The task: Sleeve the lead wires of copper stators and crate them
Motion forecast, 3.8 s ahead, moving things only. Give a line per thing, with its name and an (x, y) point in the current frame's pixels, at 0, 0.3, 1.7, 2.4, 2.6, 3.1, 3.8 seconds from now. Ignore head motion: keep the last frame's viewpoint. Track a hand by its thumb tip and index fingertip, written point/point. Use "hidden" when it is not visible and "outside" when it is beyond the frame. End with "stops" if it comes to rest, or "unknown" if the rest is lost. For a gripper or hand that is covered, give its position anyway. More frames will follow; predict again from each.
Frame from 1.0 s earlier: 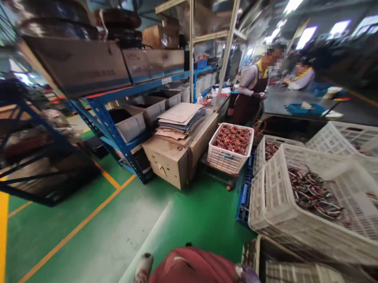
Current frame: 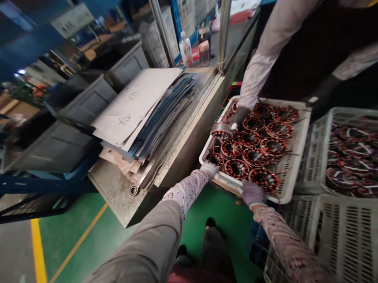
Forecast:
left hand: (213, 174)/(217, 169) (215, 173)/(216, 171) (221, 173)/(226, 166) (222, 176)/(224, 168) (222, 177)/(221, 171) (224, 176)/(219, 168) (227, 181)/(223, 175)
right hand: (243, 189)/(242, 185) (245, 186)/(242, 186) (243, 184)/(246, 192) (243, 184)/(250, 184) (244, 185)/(247, 184) (244, 183)/(245, 180) (250, 192)/(246, 188)

